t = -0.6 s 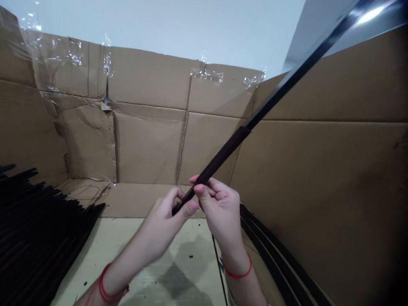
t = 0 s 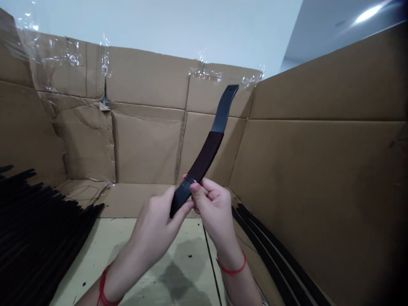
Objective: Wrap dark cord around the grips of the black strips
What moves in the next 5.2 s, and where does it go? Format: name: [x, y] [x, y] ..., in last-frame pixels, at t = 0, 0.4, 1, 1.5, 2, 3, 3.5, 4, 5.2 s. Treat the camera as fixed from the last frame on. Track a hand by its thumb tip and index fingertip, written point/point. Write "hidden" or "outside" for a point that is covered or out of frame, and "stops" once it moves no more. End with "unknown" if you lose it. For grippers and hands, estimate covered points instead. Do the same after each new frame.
curved black strip with cord-wrapped grip: [197, 172] [192, 177] [204, 184] [189, 182] [183, 180] [170, 175] [153, 162] [136, 158] [181, 186]
dark cord: [210, 257] [208, 256] [218, 260] [209, 265] [205, 256] hidden hidden outside [199, 261]
left hand: [193, 199]/[188, 205] [188, 198]/[184, 216] [197, 202]/[197, 227] [178, 186]/[175, 221] [175, 180]/[177, 211] [160, 173]/[156, 219] [140, 165]/[138, 212] [125, 156]/[129, 200] [165, 182]/[175, 239]
right hand: [194, 182]/[183, 179] [191, 183]/[179, 183] [206, 178]/[201, 196] [181, 193]/[181, 211] [180, 183]/[181, 196] unknown

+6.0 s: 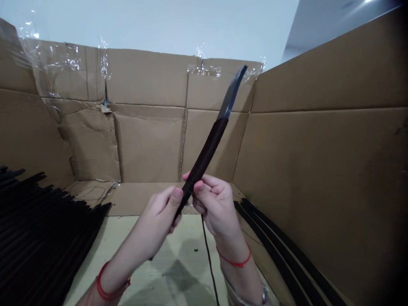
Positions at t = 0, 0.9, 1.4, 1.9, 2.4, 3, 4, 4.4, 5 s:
curved black strip with cord-wrapped grip: [193, 178] [198, 171] [190, 178] [195, 171] [195, 171] [196, 174] [201, 178] [198, 170] [197, 173]
dark cord: [209, 258] [210, 257] [206, 258] [207, 262] [208, 260] [203, 263] [211, 260] [207, 266] [206, 268]
left hand: [185, 186]/[183, 214] [185, 188]/[185, 216] [185, 188]/[186, 214] [195, 197]/[188, 214] [194, 197]/[189, 204] [182, 187]/[179, 209] [194, 201]/[190, 225] [186, 187]/[185, 211] [178, 189]/[181, 224]
right hand: [196, 179]/[185, 179] [191, 177]/[187, 180] [188, 178]/[187, 191] [187, 182]/[184, 185] [196, 179]/[188, 182] [190, 181]/[182, 187] [187, 189]/[180, 183] [192, 175]/[183, 182] [188, 188]/[180, 184]

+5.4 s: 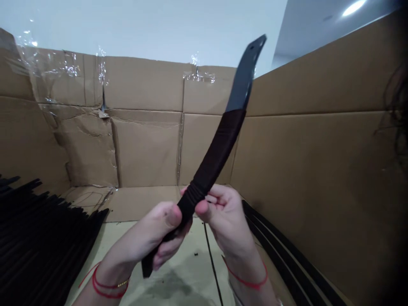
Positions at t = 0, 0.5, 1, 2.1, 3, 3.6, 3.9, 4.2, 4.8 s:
curved black strip with cord-wrapped grip: [200, 187] [193, 180] [197, 186] [196, 194] [158, 199] [153, 201] [152, 204] [172, 194] [183, 185]
dark cord: [212, 262] [207, 267] [212, 294] [213, 272] [186, 294] [182, 288] [184, 290] [191, 283] [199, 262]
left hand: [185, 203]/[188, 231] [176, 189]/[185, 225] [168, 212]/[173, 245] [182, 193]/[182, 252] [157, 193]/[157, 197] [162, 191]/[160, 194] [153, 180]/[152, 197] [163, 182]/[169, 208] [178, 197]/[185, 215]
right hand: [189, 202]/[181, 193] [189, 193]/[178, 199] [175, 207]/[183, 199] [185, 192]/[189, 204] [143, 211]/[141, 213] [139, 211]/[140, 223] [134, 217]/[138, 223] [165, 190]/[161, 202] [191, 185]/[175, 189]

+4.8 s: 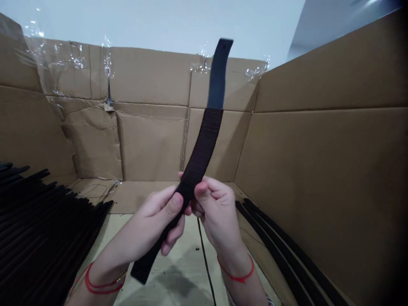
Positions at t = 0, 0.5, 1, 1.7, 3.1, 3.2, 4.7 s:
curved black strip with cord-wrapped grip: [189, 180] [194, 175] [209, 178] [208, 178] [204, 179] [207, 173] [201, 175]
dark cord: [205, 259] [209, 263] [216, 263] [223, 262] [222, 266] [215, 264] [221, 266]
left hand: [184, 192]/[190, 210] [193, 192]/[189, 214] [202, 203]/[190, 219] [205, 204]/[197, 219] [188, 186]/[194, 224] [193, 189]/[190, 207] [192, 194]/[194, 224]
right hand: [199, 180]/[181, 184] [190, 179]/[191, 197] [196, 188]/[190, 183] [202, 177]/[196, 185] [196, 187]/[182, 182] [195, 183]/[190, 178] [191, 182]/[189, 196]

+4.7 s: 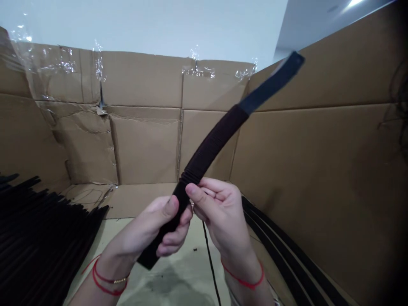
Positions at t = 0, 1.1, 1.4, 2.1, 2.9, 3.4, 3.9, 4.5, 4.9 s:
curved black strip with cord-wrapped grip: [191, 175] [187, 173] [188, 169] [184, 183] [184, 189] [180, 194] [188, 187] [174, 189] [175, 181]
dark cord: [211, 262] [208, 262] [205, 266] [217, 271] [203, 266] [199, 266] [213, 258] [205, 260] [208, 256]
left hand: [183, 194]/[188, 223] [189, 195]/[182, 199] [178, 182]/[181, 206] [175, 191]/[182, 233] [176, 190]/[177, 223] [169, 188]/[177, 226] [178, 188]/[195, 227] [167, 185]/[162, 238] [170, 176]/[180, 200]
right hand: [181, 182]/[181, 196] [184, 180]/[175, 179] [181, 177]/[180, 185] [171, 191]/[175, 204] [167, 203]/[174, 200] [169, 211]/[174, 199] [183, 187]/[190, 197] [169, 202]/[167, 191] [175, 183]/[180, 195]

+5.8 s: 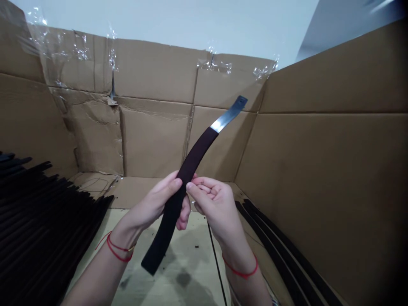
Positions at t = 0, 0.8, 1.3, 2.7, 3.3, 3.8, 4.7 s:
curved black strip with cord-wrapped grip: [184, 177] [177, 204] [174, 244] [170, 242] [171, 244] [170, 243] [160, 244]
dark cord: [216, 259] [225, 277] outside outside hidden hidden outside
small black thread snips: [233, 268] [233, 268] [233, 268] outside outside outside [213, 279]
left hand: [182, 177]/[195, 179] [184, 208]/[186, 206] [181, 249]/[185, 243] [177, 265]/[176, 257] [176, 267]/[177, 255] [175, 267]/[175, 252] [169, 253]/[168, 243]
right hand: [184, 180]/[186, 191] [219, 269]/[222, 277] [203, 303]/[207, 302] [190, 287]/outside [189, 286]/outside [186, 287]/outside [220, 289]/[210, 274]

